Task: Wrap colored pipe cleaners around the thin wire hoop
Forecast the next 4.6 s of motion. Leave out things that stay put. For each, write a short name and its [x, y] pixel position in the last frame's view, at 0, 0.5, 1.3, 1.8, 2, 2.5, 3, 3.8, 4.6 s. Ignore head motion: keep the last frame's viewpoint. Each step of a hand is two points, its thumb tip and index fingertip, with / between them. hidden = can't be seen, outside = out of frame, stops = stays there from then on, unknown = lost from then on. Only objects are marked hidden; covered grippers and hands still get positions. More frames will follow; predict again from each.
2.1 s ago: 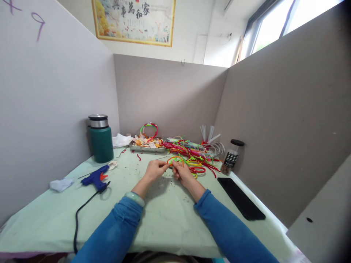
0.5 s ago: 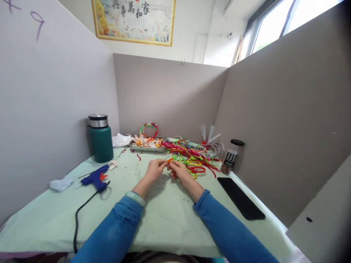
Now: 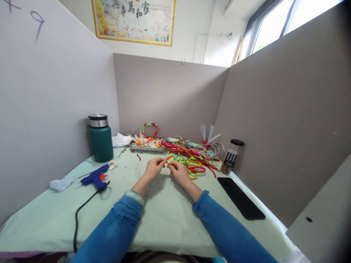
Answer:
thin wire hoop with colored pipe cleaners: [168, 159] [167, 159] [169, 161] [170, 166] [170, 166] [172, 164] [172, 164] [167, 157] [168, 164]
left hand: [165, 161]/[166, 165] [164, 162]/[166, 162] [167, 162]/[165, 168] [169, 165]/[168, 172] [167, 165]/[165, 173] [168, 164]/[170, 163] [170, 165]/[172, 165] [163, 160]/[165, 161] [166, 166]/[169, 166]
right hand: [170, 166]/[168, 168] [171, 164]/[168, 165] [172, 162]/[170, 157] [173, 161]/[173, 166] [171, 162]/[173, 166] [174, 160]/[174, 164] [174, 160]/[174, 163] [165, 169]/[164, 172] [172, 161]/[172, 166]

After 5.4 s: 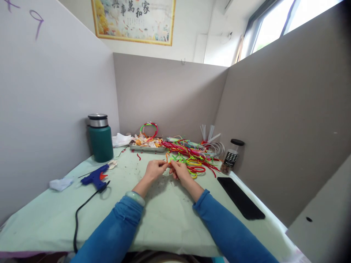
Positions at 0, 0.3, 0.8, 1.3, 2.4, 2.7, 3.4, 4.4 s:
thin wire hoop with colored pipe cleaners: [169, 164] [169, 165] [171, 162] [171, 163] [168, 158] [167, 158] [171, 165] [170, 165]
left hand: [168, 163]/[168, 169] [166, 163]/[165, 171] [168, 163]/[171, 158] [169, 165]/[171, 165] [165, 160]/[166, 165] [164, 160]/[164, 167] [170, 168]/[169, 172] [168, 163]/[167, 169]

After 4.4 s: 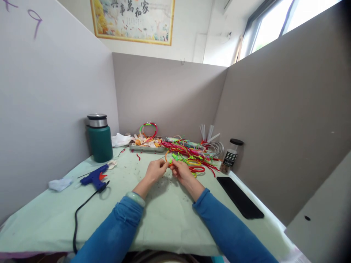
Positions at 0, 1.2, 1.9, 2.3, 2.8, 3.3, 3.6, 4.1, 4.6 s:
left hand: [168, 163]/[167, 169] [169, 165]/[171, 167] [162, 161]/[164, 162] [166, 167]/[169, 168] [168, 164]/[166, 169] [169, 167]/[170, 168] [169, 167]/[169, 168] [169, 164]/[169, 169] [168, 161]/[168, 163]
right hand: [172, 159]/[173, 164] [175, 157]/[175, 163] [168, 169]/[167, 171] [173, 162]/[172, 164] [173, 160]/[174, 158] [173, 161]/[174, 164] stops

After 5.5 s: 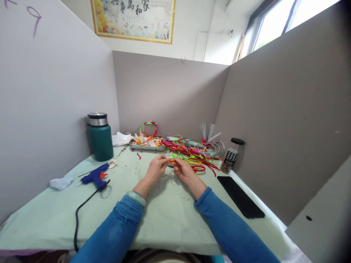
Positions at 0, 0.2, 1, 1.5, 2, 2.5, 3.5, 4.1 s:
left hand: [169, 162]/[172, 160] [169, 163]/[172, 163] [165, 162]/[167, 163] [165, 161]/[167, 163] [168, 166]/[170, 169] [169, 162]/[166, 168] [169, 163]/[174, 160] [169, 163]/[171, 163]
right hand: [175, 157]/[175, 160] [175, 158]/[176, 162] [168, 167]/[168, 168] [170, 164]/[169, 166] [173, 161]/[173, 164] stops

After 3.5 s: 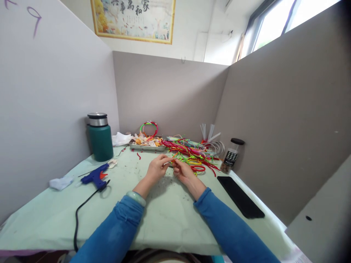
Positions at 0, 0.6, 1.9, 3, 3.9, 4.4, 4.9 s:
left hand: [168, 164]/[174, 160] [169, 163]/[171, 163] [165, 162]/[167, 163] [170, 166]/[168, 171] [169, 164]/[173, 161] stops

